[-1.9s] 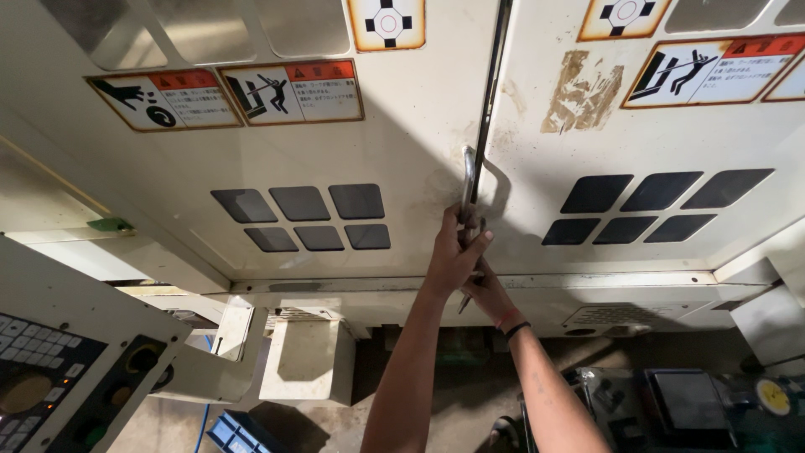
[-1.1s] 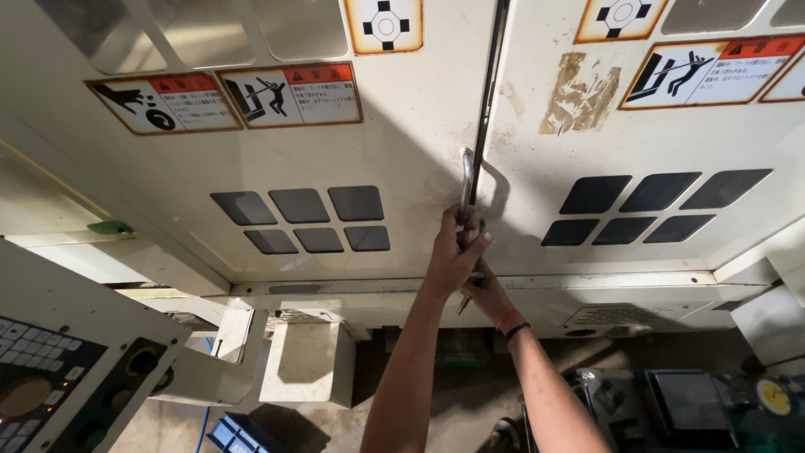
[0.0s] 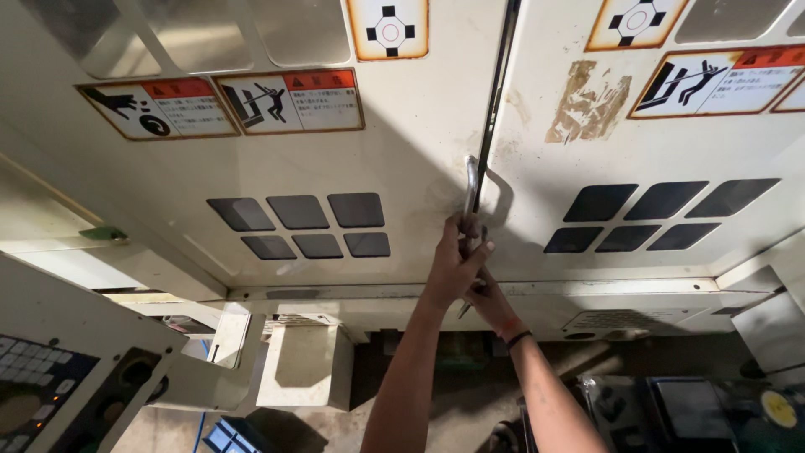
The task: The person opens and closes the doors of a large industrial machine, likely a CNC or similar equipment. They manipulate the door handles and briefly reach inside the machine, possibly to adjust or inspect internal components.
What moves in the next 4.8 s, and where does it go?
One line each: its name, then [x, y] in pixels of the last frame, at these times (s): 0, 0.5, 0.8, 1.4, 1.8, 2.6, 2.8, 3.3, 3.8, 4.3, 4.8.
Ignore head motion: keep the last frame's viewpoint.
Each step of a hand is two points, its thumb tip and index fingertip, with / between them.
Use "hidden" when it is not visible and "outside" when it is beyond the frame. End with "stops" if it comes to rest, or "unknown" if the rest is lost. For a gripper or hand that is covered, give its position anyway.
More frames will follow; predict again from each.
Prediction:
left hand: [489, 245]/[473, 220] [491, 244]/[474, 214] [489, 242]/[475, 213] [489, 242]/[475, 214] [486, 243]/[467, 213] [481, 254]/[461, 225] stops

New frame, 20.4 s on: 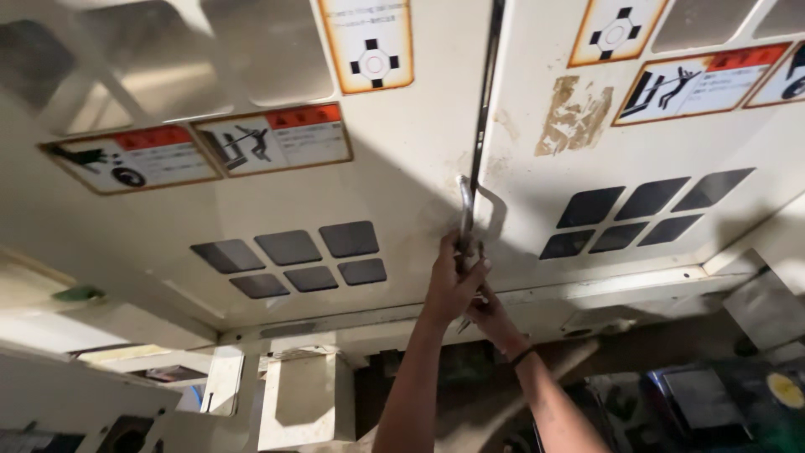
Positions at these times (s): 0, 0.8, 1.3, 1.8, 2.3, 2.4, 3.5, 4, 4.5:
right hand: [464, 308]/[474, 274] [465, 308]/[464, 289] [460, 308]/[460, 291] [460, 308]/[460, 287] [459, 308]/[460, 294] [458, 309]/[458, 291] [456, 309]/[458, 293] [454, 304]/[454, 291] [456, 306]/[455, 285]

